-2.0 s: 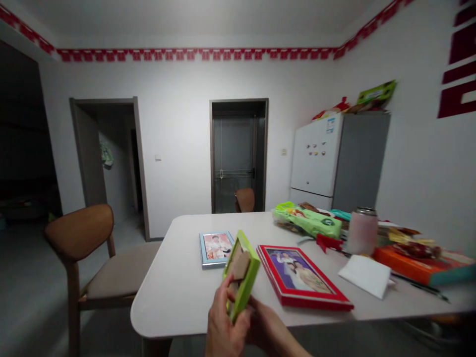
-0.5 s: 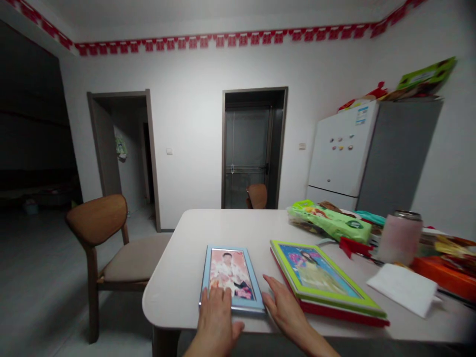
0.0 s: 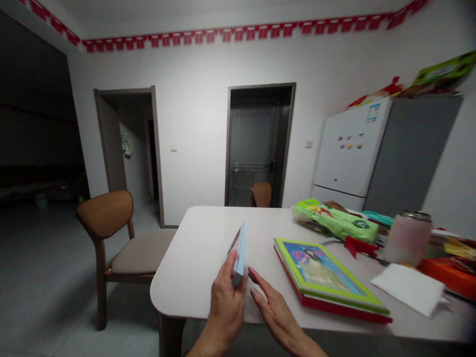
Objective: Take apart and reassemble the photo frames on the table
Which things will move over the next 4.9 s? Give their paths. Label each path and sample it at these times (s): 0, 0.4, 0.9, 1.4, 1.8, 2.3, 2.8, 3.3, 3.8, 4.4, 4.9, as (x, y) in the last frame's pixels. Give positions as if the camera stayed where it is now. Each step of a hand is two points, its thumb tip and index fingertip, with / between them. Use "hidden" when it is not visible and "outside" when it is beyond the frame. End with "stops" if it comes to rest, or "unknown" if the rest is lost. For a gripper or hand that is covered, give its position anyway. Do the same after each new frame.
light blue photo frame: (239, 253) (229, 283) (235, 288) (236, 290) (236, 290) (230, 285) (232, 286) (236, 288) (238, 285) (241, 284) (248, 285)
brown backing board with stand: hidden (229, 281) (234, 287) (235, 288) (233, 286) (229, 281) (230, 281) (234, 285) (236, 282) (192, 280) (191, 286)
pink portrait photo with cream back: (235, 245) hidden hidden hidden hidden hidden hidden hidden hidden (241, 281) (241, 281)
left hand: (241, 281)/(236, 255) (213, 293)/(201, 277) (222, 322)/(210, 295) (224, 325)/(216, 296) (231, 329)/(226, 312) (225, 323)/(219, 312) (227, 327)/(219, 316) (227, 330)/(218, 316) (232, 322)/(226, 298) (178, 278)/(176, 272) (179, 282)/(182, 269)
right hand: (253, 290)/(249, 270) (243, 325)/(237, 289) (253, 312)/(242, 292) (251, 312)/(238, 298) (237, 310)/(231, 311) (215, 285)/(214, 282) (217, 279)/(216, 279) (251, 275)/(247, 277) (251, 291)/(247, 279) (241, 273)/(237, 265) (269, 280)/(269, 267)

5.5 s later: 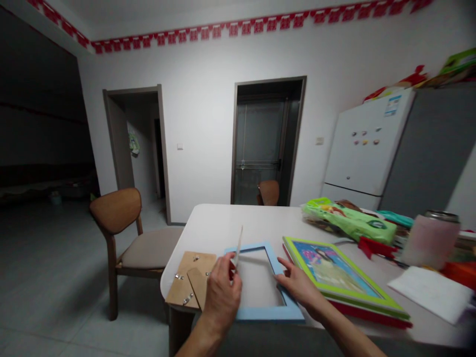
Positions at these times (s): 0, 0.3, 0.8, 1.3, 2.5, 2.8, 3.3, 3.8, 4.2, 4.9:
brown backing board with stand: (193, 281) (193, 281) (193, 281) (193, 281) (193, 281) (193, 281) (193, 281) (193, 281) (192, 280) (243, 279)
pink portrait photo with cream back: (237, 253) (219, 286) (228, 290) (227, 276) (258, 279) (262, 276) (257, 282) (255, 284) (258, 283) hidden
left hand: (233, 273)/(235, 256) (198, 283)/(196, 272) (208, 313)/(209, 300) (225, 298)/(232, 280) (244, 317)/(240, 288) (244, 318)/(239, 287) (249, 331)/(249, 307) (238, 331)/(238, 295) (184, 312)/(187, 287) (246, 314)/(242, 290)
right hand: (276, 273)/(275, 257) (283, 284)/(280, 272) (270, 288)/(265, 274) (257, 284)/(249, 275) (271, 266)/(263, 264) (272, 265)/(264, 264) (268, 268)/(266, 270) (258, 269)/(259, 270) (208, 284)/(208, 277) (268, 310)/(257, 284)

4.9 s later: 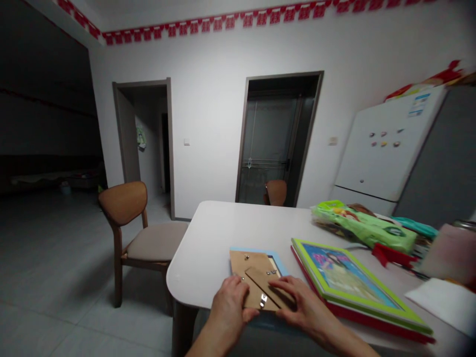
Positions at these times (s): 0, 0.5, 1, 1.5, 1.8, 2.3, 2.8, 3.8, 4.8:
light blue photo frame: (265, 286) (265, 286) (263, 285) (263, 286) (264, 289) (266, 298) (263, 296) (263, 294) (318, 250)
brown backing board with stand: (257, 280) (266, 284) (263, 283) (262, 285) (263, 287) (265, 296) (262, 295) (261, 290) (282, 236)
left hand: (254, 314)/(249, 290) (260, 314)/(260, 308) (258, 309)/(259, 310) (263, 334)/(254, 298) (262, 334)/(252, 294) (264, 352)/(254, 303) (264, 355)/(254, 305) (258, 346)/(255, 310) (332, 271)/(304, 253)
right hand: (277, 311)/(266, 284) (290, 308)/(277, 292) (280, 302)/(273, 290) (278, 278)/(274, 282) (283, 284)/(276, 287) (253, 264)/(250, 266) (252, 258)/(254, 254) (265, 317)/(261, 325) (334, 271)/(322, 256)

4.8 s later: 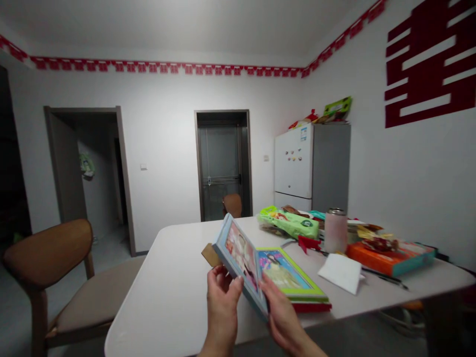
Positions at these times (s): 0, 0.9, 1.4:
green photo frame: (283, 273) (283, 289) (215, 270)
red photo frame: (294, 297) (290, 304) (217, 279)
light blue photo frame: (242, 261) (275, 267) (211, 250)
pink portrait photo with cream back: (243, 257) (275, 265) (211, 249)
left hand: (245, 278)/(231, 267) (261, 289)/(255, 280) unknown
right hand: (256, 276)/(252, 264) (300, 274)/(299, 284) (226, 255)/(226, 259)

